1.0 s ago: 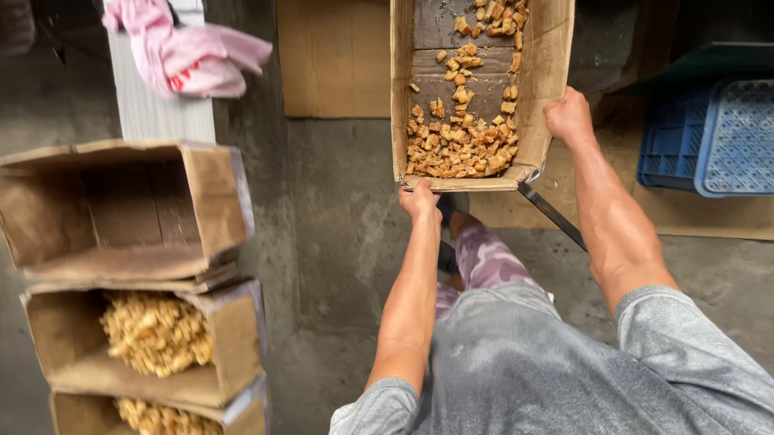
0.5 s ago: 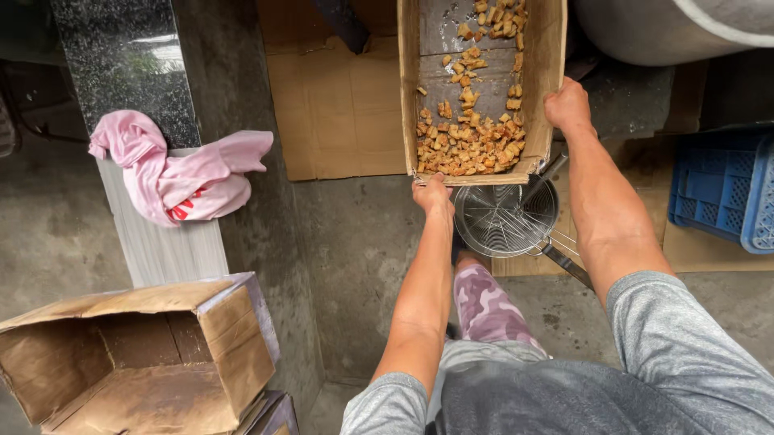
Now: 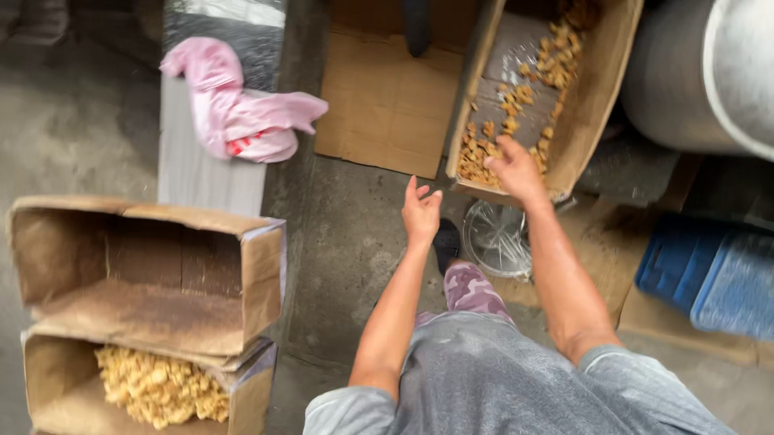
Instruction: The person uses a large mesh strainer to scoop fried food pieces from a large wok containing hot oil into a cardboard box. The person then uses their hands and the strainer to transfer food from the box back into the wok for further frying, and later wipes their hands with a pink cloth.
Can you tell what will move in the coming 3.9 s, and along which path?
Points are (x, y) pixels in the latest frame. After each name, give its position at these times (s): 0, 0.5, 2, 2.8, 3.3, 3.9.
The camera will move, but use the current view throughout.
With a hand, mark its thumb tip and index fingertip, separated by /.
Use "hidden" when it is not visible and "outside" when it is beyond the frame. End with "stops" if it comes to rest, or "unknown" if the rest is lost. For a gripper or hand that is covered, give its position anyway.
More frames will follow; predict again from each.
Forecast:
left hand: (437, 192)/(410, 176) (247, 322)/(200, 330) outside outside outside outside
right hand: (489, 155)/(501, 132) (245, 255)/(229, 211) outside outside outside outside

